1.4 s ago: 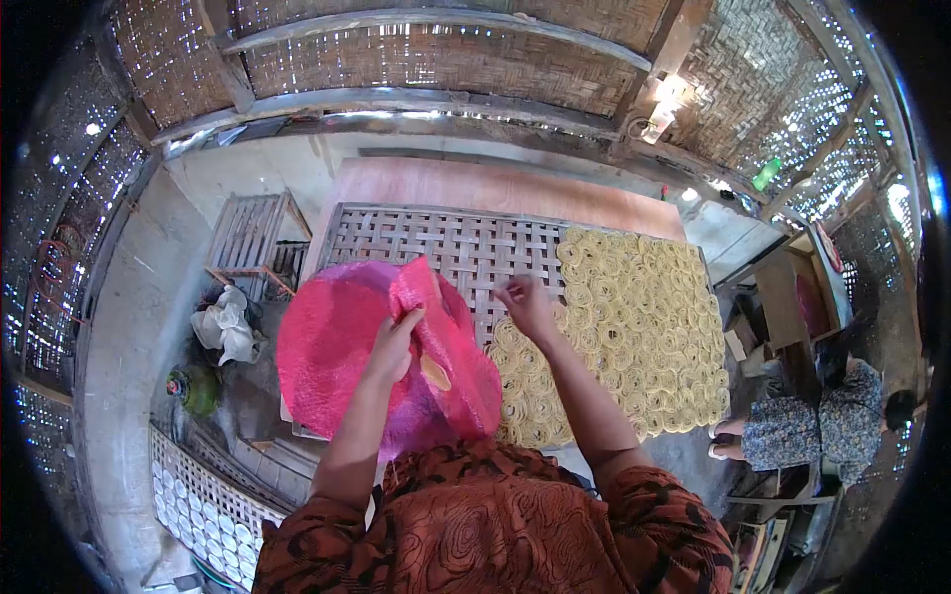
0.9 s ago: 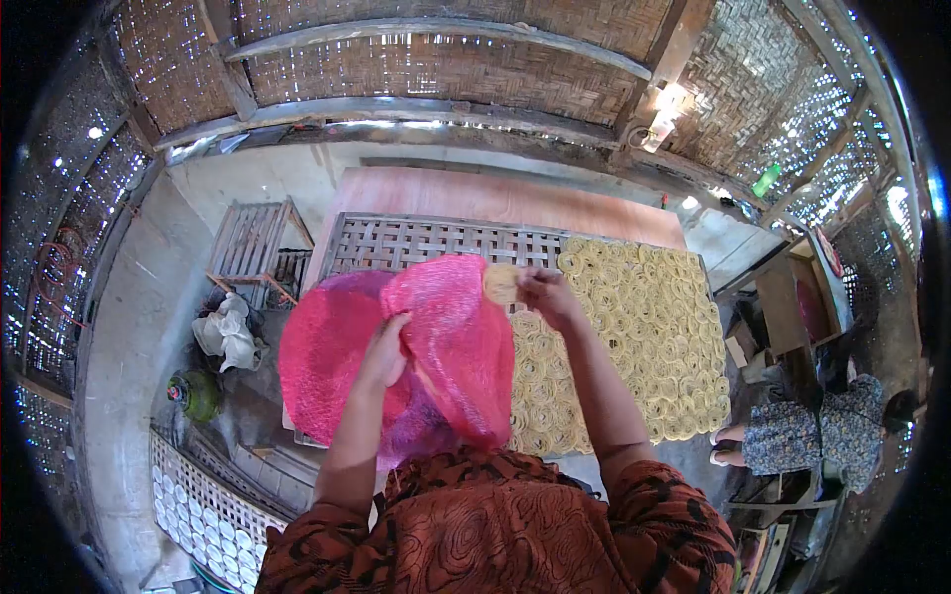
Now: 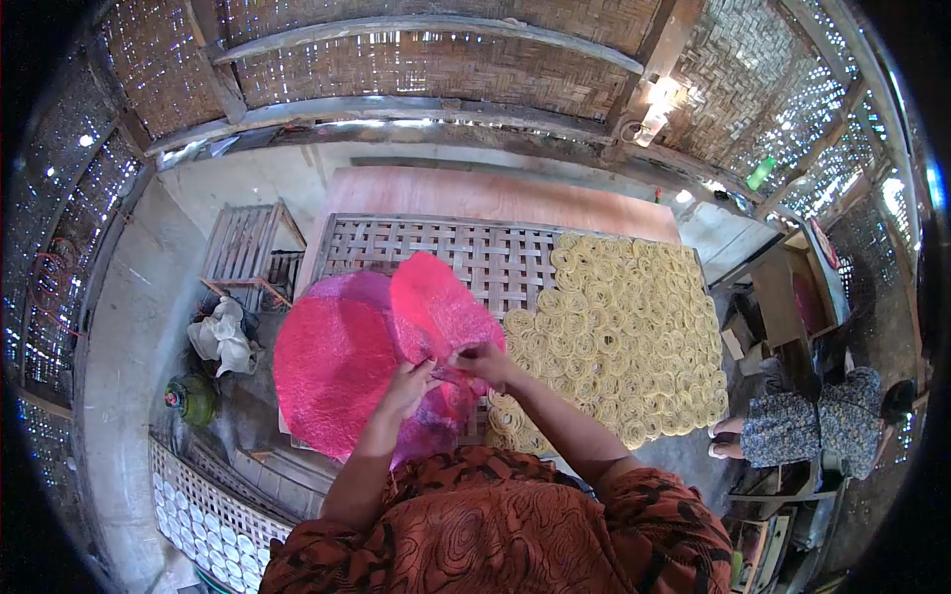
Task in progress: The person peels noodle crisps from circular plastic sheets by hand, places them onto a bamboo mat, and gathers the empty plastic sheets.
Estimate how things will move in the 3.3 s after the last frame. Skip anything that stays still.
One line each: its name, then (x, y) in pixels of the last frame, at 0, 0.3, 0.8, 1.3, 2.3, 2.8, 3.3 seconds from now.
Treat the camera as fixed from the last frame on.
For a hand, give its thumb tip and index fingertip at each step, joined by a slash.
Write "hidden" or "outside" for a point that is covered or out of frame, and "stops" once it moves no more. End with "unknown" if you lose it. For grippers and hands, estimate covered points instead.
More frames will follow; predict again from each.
pink circular plastic sheet: (443, 324) (410, 347) (367, 372) (369, 376) (371, 361) (397, 375) (776, 442)
stack of pink and purple plastic sheets: (349, 361) (349, 361) (349, 361) (360, 394) (360, 405) (522, 426) (771, 447)
round yellow noodle crisp: hidden (547, 307) (531, 306) (528, 308) hidden hidden hidden
left hand: (429, 359)/(435, 354) (356, 370)/(357, 363) (306, 400)/(300, 388) (307, 391)/(294, 382) (338, 408)/(311, 391) (338, 418)/(317, 401) (524, 483)/(519, 470)
right hand: (454, 356)/(452, 354) (539, 298)/(539, 298) (543, 307)/(542, 290) (458, 356)/(461, 348) (431, 353)/(453, 340) (442, 367)/(439, 357) (780, 498)/(787, 484)

